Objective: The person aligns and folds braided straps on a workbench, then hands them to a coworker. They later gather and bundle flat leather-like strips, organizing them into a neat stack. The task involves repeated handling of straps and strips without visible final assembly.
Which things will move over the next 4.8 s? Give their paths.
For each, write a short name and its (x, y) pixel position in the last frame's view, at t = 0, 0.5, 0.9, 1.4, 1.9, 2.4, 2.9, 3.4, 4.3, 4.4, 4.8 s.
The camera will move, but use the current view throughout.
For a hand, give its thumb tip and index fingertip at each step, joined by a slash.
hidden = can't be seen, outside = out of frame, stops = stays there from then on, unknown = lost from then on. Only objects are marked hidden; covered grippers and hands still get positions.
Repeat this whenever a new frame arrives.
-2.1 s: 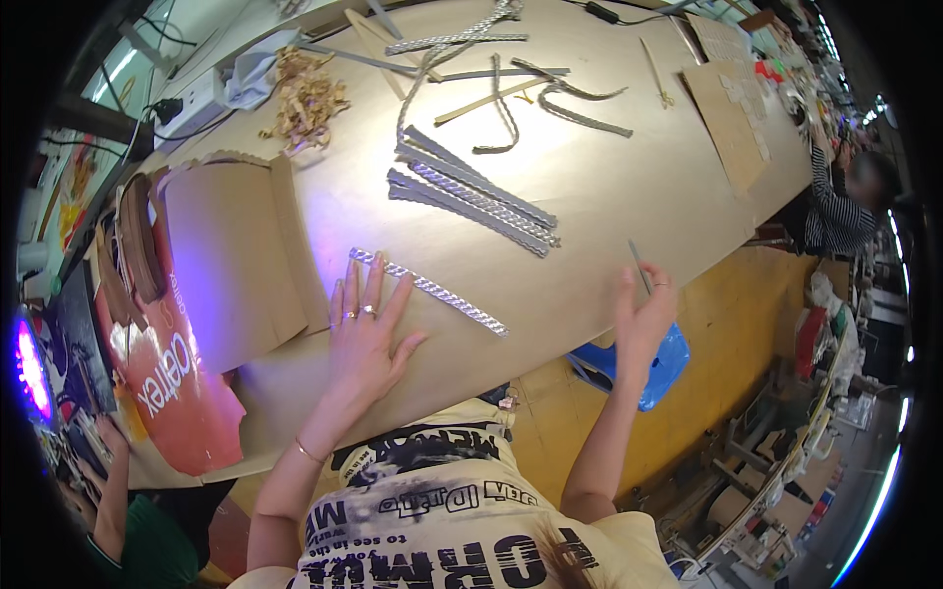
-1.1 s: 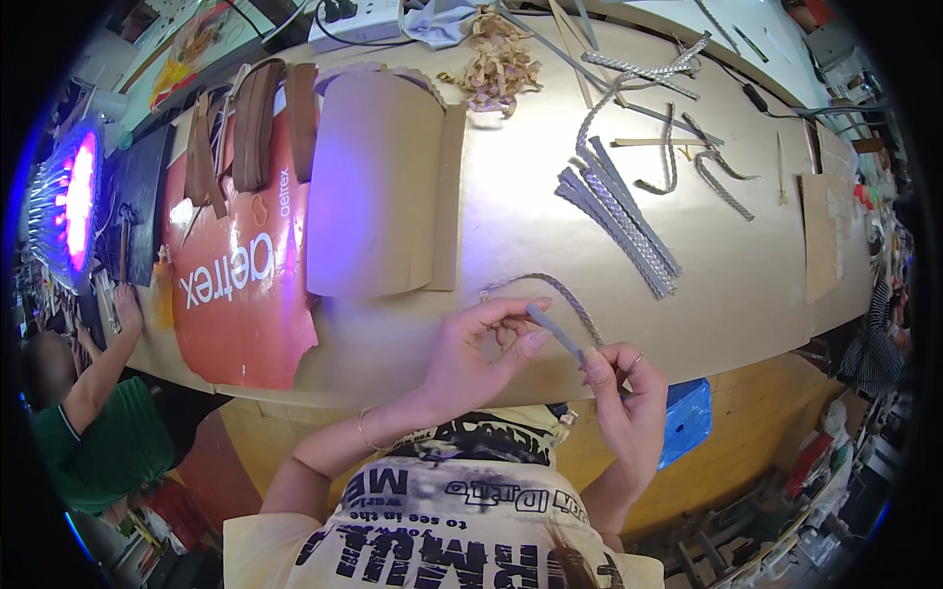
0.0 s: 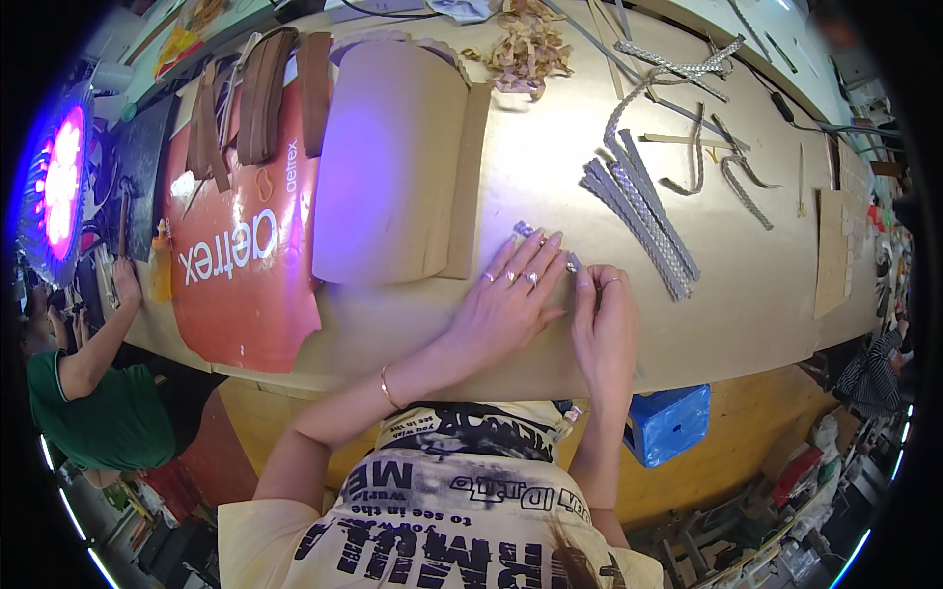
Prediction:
silver braided strap: (575, 267) (578, 284) (578, 283) (573, 279) (569, 278) (573, 281) (574, 284) (562, 272) (558, 266) stops
flat gray backing strip: (578, 269) (589, 294) (572, 281) (569, 276) (565, 277) (567, 282) (568, 280) (562, 274) (558, 270) (557, 267) (553, 262)
left hand: (551, 309)/(559, 255) (543, 321)/(558, 267) (538, 325)/(541, 277) (526, 334)/(528, 286) (501, 300)/(511, 244) (491, 294)/(512, 238) (488, 292)/(515, 234) (489, 292)/(512, 242) (515, 301)/(547, 255) (511, 300)/(540, 253) (499, 285)/(511, 225)
right hand: (584, 273)/(585, 278) (588, 288)/(587, 295) (548, 259)/(544, 268) (543, 249)/(544, 259) (539, 247)/(543, 260) (542, 254)/(545, 265) (546, 257)/(549, 271) (565, 268)/(566, 281) stops

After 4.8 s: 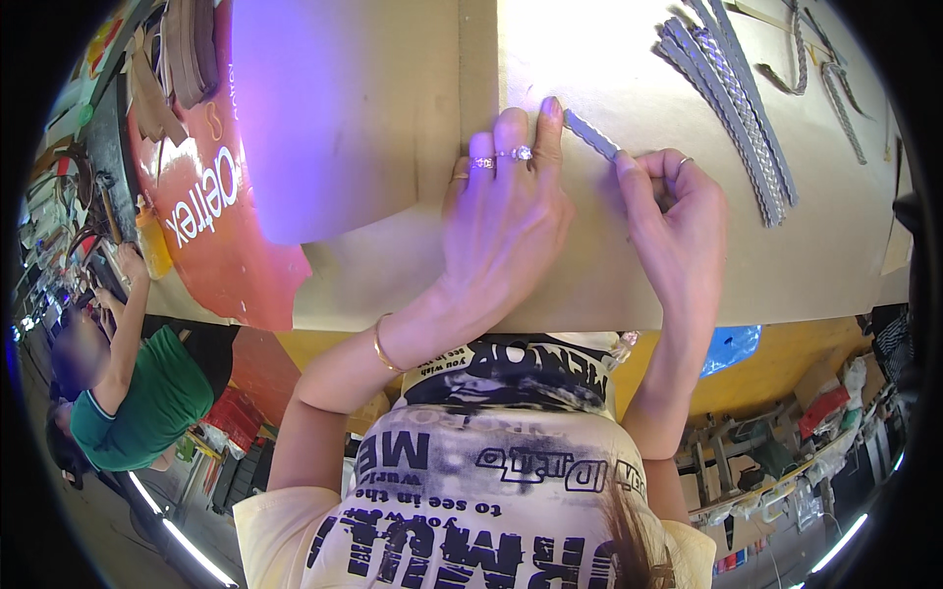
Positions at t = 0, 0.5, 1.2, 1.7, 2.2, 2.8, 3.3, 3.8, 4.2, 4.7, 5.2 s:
silver braided strap: (617, 155) (626, 156) (643, 177) (642, 176) (604, 130) (626, 153) (601, 170) (603, 180) (605, 175) (606, 174) (644, 245)
flat gray backing strip: (616, 158) (625, 162) (641, 181) (640, 180) (602, 133) (623, 156) (599, 174) (597, 188) (600, 179) (601, 179) (644, 249)
left hand: (541, 185)/(554, 104) (572, 217)/(604, 145) (568, 220)/(604, 150) (573, 214)/(622, 169) (529, 179)/(591, 119) (554, 192)/(591, 152) (579, 168)/(608, 103) (598, 174)/(598, 102) (610, 156)/(638, 96) (615, 135)/(650, 79) (579, 287)/(602, 227)
right hand: (628, 160)/(628, 181) (636, 169)/(643, 192) (654, 186)/(654, 205) (653, 186)/(651, 203) (620, 140)/(619, 159) (633, 164)/(636, 194) (605, 194)/(593, 220) (605, 202)/(591, 226) (597, 201)/(585, 226) (587, 207)/(586, 227) (675, 277)/(691, 284)

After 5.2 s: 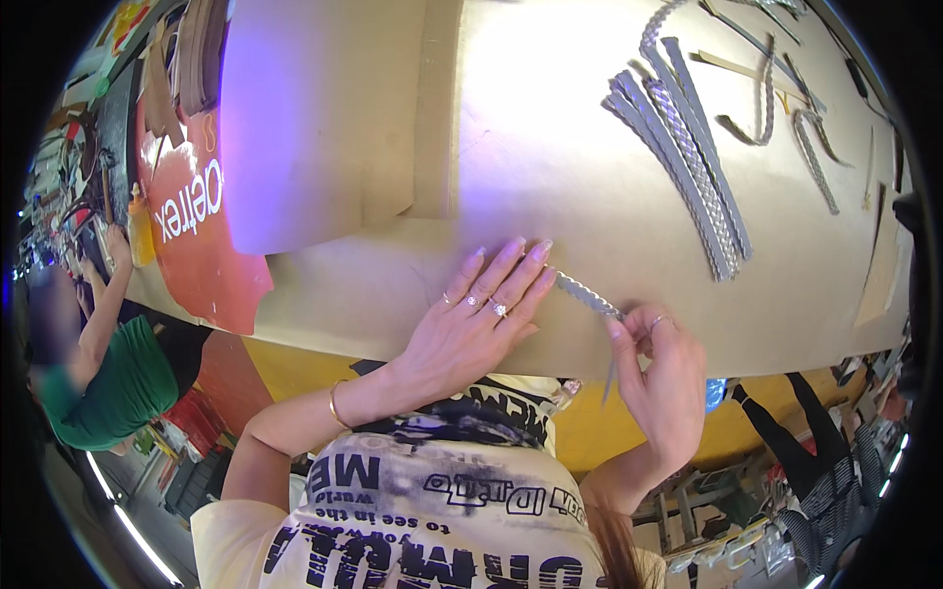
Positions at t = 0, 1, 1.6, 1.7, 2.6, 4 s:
left hand: (523, 332)/(547, 275) (525, 330)/(562, 294) (521, 329)/(563, 299) (520, 332)/(561, 299) (528, 332)/(558, 279) (536, 329)/(593, 295)
right hand: (617, 328)/(634, 335) (576, 296)/(584, 303) (601, 298)/(609, 313) (600, 300)/(609, 312) (601, 296)/(607, 309) (617, 311)/(622, 323)

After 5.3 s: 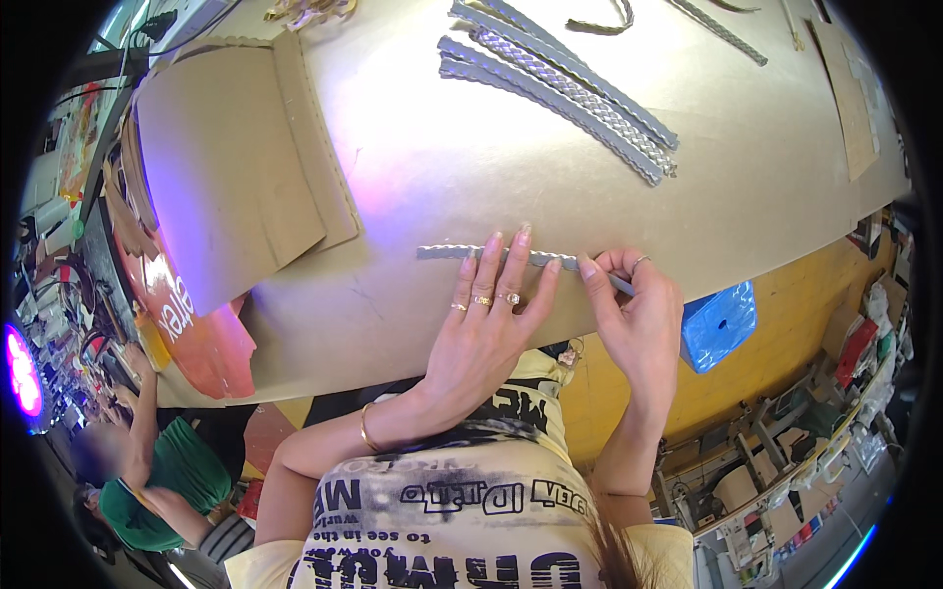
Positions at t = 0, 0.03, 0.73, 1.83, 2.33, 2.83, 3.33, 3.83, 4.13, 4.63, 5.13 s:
silver braided strap: (533, 255) (534, 254) (535, 248) (501, 216) (443, 126) (443, 131) (441, 136) (462, 218) (496, 204) stops
flat gray backing strip: (533, 259) (534, 259) (534, 252) (501, 221) (444, 129) (443, 131) (439, 136) (463, 221) (497, 207) (503, 206) (495, 206)
left hand: (499, 318)/(546, 263) (499, 318)/(547, 263) (501, 309)/(558, 257) (504, 289)/(518, 226) (471, 263)/(478, 209) (459, 219)/(466, 168) (435, 264)/(411, 222) (394, 284)/(396, 240) (434, 254)/(417, 215) (432, 233)/(414, 202) (426, 229)/(411, 225)
right hand: (588, 261)/(599, 272) (588, 261)/(599, 272) (606, 266)/(612, 274) (574, 237)/(583, 247) (512, 146)/(526, 164) (470, 209)/(463, 224) (502, 192)/(514, 193) (497, 212)/(504, 193) (544, 204)/(556, 185) (507, 247)/(476, 208) (503, 256)/(469, 210)

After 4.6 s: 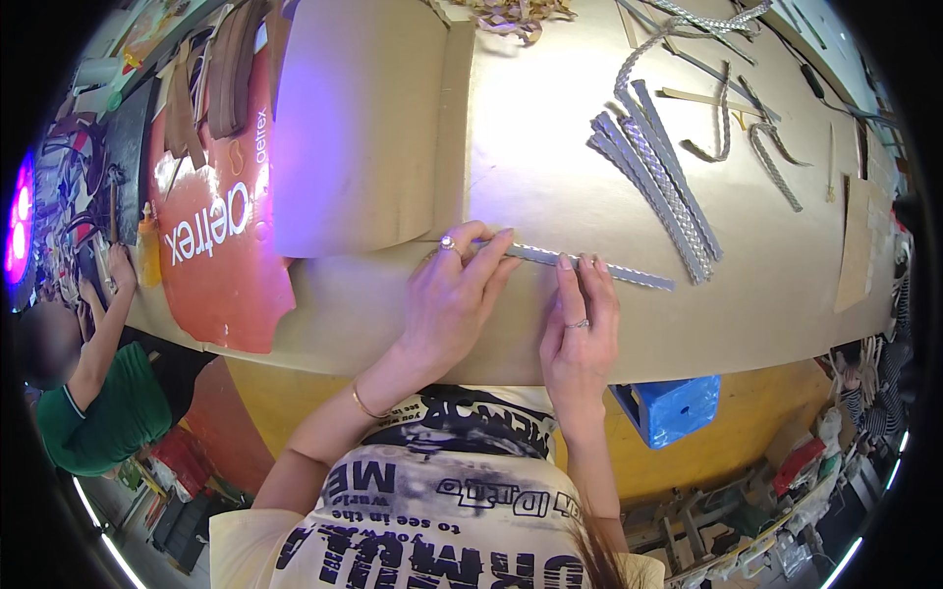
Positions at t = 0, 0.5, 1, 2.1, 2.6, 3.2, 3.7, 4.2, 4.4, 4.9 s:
silver braided strap: (579, 264) (575, 261) (572, 261) (572, 261) (551, 256) (603, 276) (545, 275) (539, 267) (532, 266) (529, 264)
flat gray backing strip: (579, 267) (573, 264) (571, 264) (572, 261) (551, 256) (603, 276) (545, 275) (539, 267) (532, 266) (528, 266)
left hand: (508, 267)/(508, 235) (510, 262)/(499, 253) (504, 248)/(492, 249) (501, 319)/(495, 319) (523, 337)/(519, 331) (566, 325)/(585, 280) (515, 324)/(526, 284) (520, 331)/(536, 289) (525, 333)/(542, 283) (525, 336)/(544, 288)
right hand: (563, 300)/(558, 260) (557, 306)/(549, 259) (556, 313)/(537, 258) (528, 304)/(510, 326) (538, 313)/(531, 309) (623, 296)/(629, 296) (574, 292)/(588, 291) (569, 289)/(583, 290) (575, 287)/(586, 285) (581, 286)/(596, 275)

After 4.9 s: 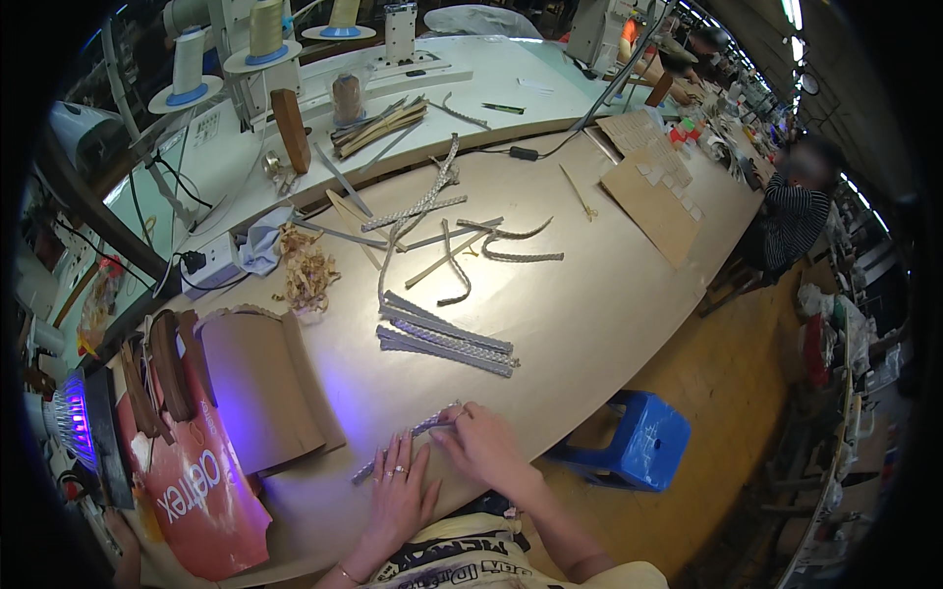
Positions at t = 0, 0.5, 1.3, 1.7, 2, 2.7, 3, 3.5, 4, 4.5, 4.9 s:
left hand: (437, 484)/(424, 447) (441, 481)/(430, 447) (458, 473)/(430, 433) (455, 469)/(431, 432) (454, 466)/(436, 430) (451, 463)/(446, 424) (450, 457)/(448, 420) (453, 450)/(441, 416) (386, 490)/(344, 453) (525, 474)/(531, 425) (652, 322)/(658, 290)
right hand: (437, 430)/(447, 418) (500, 415)/(496, 394) (452, 420)/(460, 412) (456, 414)/(462, 413) (453, 414)/(460, 411) (469, 408)/(475, 410) (468, 409)/(474, 410) (477, 430)/(460, 403) (466, 419)/(455, 394) (608, 392)/(610, 382) (655, 361)/(651, 359)

